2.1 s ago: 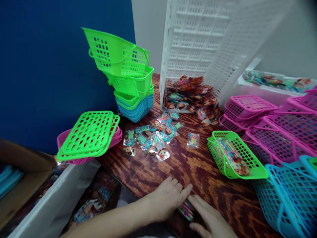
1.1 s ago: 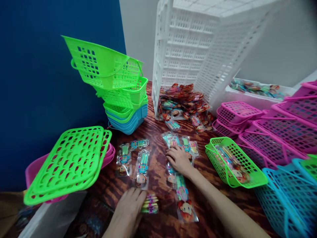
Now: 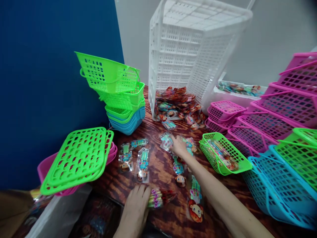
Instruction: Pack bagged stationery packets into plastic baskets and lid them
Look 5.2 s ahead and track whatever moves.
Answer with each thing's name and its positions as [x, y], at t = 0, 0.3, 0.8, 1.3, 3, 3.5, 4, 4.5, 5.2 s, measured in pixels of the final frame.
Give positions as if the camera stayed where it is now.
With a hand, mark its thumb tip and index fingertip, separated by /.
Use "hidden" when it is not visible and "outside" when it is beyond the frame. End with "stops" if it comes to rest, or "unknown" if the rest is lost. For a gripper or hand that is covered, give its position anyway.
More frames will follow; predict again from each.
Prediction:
stack of bagged stationery packets: [157, 198] [157, 198] [157, 198] [157, 198] [157, 198] [157, 198] [157, 198] [164, 221] [169, 215]
bagged stationery packet with multicolored sticks: hidden hidden [160, 162] [166, 178] hidden hidden hidden hidden hidden
bagged stationery packet with red-haired girl: [196, 199] [196, 199] [196, 199] [196, 199] [196, 199] [196, 199] [196, 199] [196, 199] [210, 201]
left hand: [142, 207]/[151, 192] [142, 208]/[152, 193] [141, 209]/[152, 194] [143, 203]/[152, 193] [150, 211]/[161, 201] [152, 213]/[161, 206] [150, 217]/[159, 207] [153, 208]/[167, 187] [151, 216]/[165, 195]
right hand: [171, 147]/[171, 137] [172, 148]/[174, 139] [168, 165]/[161, 161] [175, 180]/[166, 172] unknown

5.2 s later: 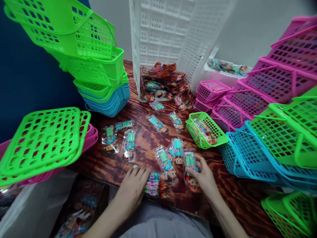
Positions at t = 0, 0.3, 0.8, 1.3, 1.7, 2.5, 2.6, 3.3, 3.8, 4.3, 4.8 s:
bagged stationery packet with red-haired girl: [191, 170] [181, 164] [167, 162] [172, 151] [176, 153] [187, 159] [187, 159] [176, 164] [181, 169] [178, 163] [177, 158]
bagged stationery packet with green sticks: [165, 164] [165, 164] [165, 164] [168, 154] stops
right hand: [185, 167]/[189, 157] [174, 161]/[177, 157] [170, 168]/[167, 153] [175, 154]/[172, 150] [172, 151]/[177, 136] [185, 152]/[186, 151] [185, 153]/[186, 153] [180, 161]/[175, 161] [179, 168]/[180, 167] [181, 168]/[177, 157] [175, 153]/[175, 152]

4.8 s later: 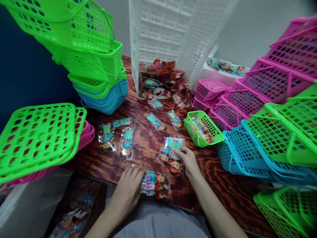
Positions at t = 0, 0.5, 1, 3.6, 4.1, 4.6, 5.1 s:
stack of bagged stationery packets: [152, 184] [152, 184] [156, 181] [155, 173] stops
bagged stationery packet with red-haired girl: [175, 156] [160, 158] [163, 167] hidden hidden hidden hidden
bagged stationery packet with yellow sticks: hidden hidden hidden [165, 122] [158, 129] [158, 129] [161, 136]
left hand: [134, 189]/[147, 173] [135, 187]/[146, 171] [140, 183]/[153, 173] [147, 166]/[153, 155] [144, 179]/[153, 159] stops
right hand: [173, 151]/[173, 150] [165, 160]/[153, 145] [172, 175]/[165, 153] [167, 115]/[165, 115] [171, 146]/[172, 148] [159, 128]/[156, 124] [162, 137]/[158, 134]

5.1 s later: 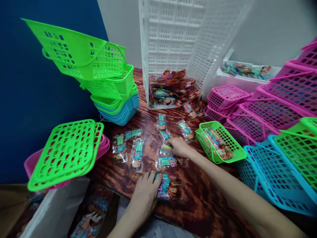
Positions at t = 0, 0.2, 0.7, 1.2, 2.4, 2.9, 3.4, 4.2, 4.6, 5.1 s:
stack of bagged stationery packets: [164, 187] [164, 187] [164, 187] [168, 196] [170, 189] stops
bagged stationery packet with yellow sticks: [170, 149] [175, 151] [171, 170] hidden hidden hidden hidden hidden hidden hidden
bagged stationery packet with green sticks: [165, 135] [165, 135] [165, 135] [165, 135] [160, 128] [166, 136] stops
bagged stationery packet with green sticks: [186, 130] [186, 130] [186, 130] [186, 130] [186, 130] [183, 128] [179, 140] [181, 146] [180, 170] [180, 160]
left hand: [153, 195]/[162, 175] [153, 195]/[162, 175] [153, 196]/[163, 177] [155, 197]/[168, 182] [155, 184]/[167, 173] [157, 184]/[166, 176] [164, 199]/[167, 176] [161, 198]/[167, 177] stops
right hand: [171, 150]/[167, 146] [175, 155]/[172, 152] [176, 171]/[163, 156] [177, 180]/[168, 155] [156, 117]/[161, 115] [180, 129]/[182, 127] [183, 161]/[173, 148] [186, 150]/[183, 149] [186, 166]/[181, 168] [179, 158]/[179, 155]

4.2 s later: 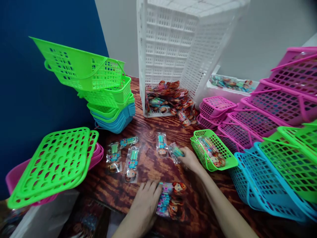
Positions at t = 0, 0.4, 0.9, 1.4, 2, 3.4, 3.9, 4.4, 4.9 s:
small green plastic basket: [212, 150] [212, 150] [212, 150] [212, 150] [212, 150] [216, 149] [212, 166] stops
stack of bagged stationery packets: [165, 200] [165, 200] [165, 200] [165, 200] [165, 200] [165, 177] [189, 175] [176, 191] [162, 208]
bagged stationery packet with green sticks: [177, 154] [176, 178] [176, 168] [172, 164] [167, 172] hidden hidden hidden hidden
left hand: [156, 210]/[163, 186] [156, 209]/[163, 187] [155, 209]/[163, 187] [155, 209]/[163, 185] [157, 210]/[166, 188] [163, 195]/[165, 178] [191, 182]/[191, 174] unknown
right hand: [182, 158]/[179, 156] [181, 174]/[176, 176] [175, 166]/[175, 163] [172, 167]/[170, 163] [168, 176]/[161, 169] [210, 160]/[207, 155] [218, 176]/[205, 168] [231, 187]/[218, 178] outside/[160, 176]

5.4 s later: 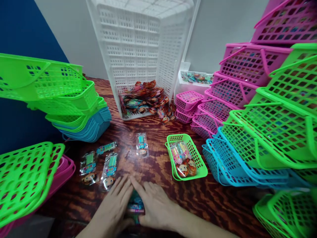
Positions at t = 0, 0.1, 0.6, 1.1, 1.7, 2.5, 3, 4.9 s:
stack of bagged stationery packets: [135, 205] [133, 201] [142, 198] [189, 157] [183, 150] [184, 149] [183, 149] [171, 142]
left hand: [127, 215]/[137, 184] [124, 208]/[123, 185] [133, 198]/[119, 181] [181, 151]/[173, 135] [175, 145]/[175, 139] [175, 143]/[177, 137] [178, 155]/[180, 144] [101, 172]/[95, 167]
right hand: [135, 226]/[132, 177] [135, 222]/[134, 176] [143, 204]/[146, 169] [186, 154]/[196, 137] [192, 147]/[191, 139] [188, 148]/[186, 142] [189, 148]/[185, 141] [169, 144]/[168, 135]

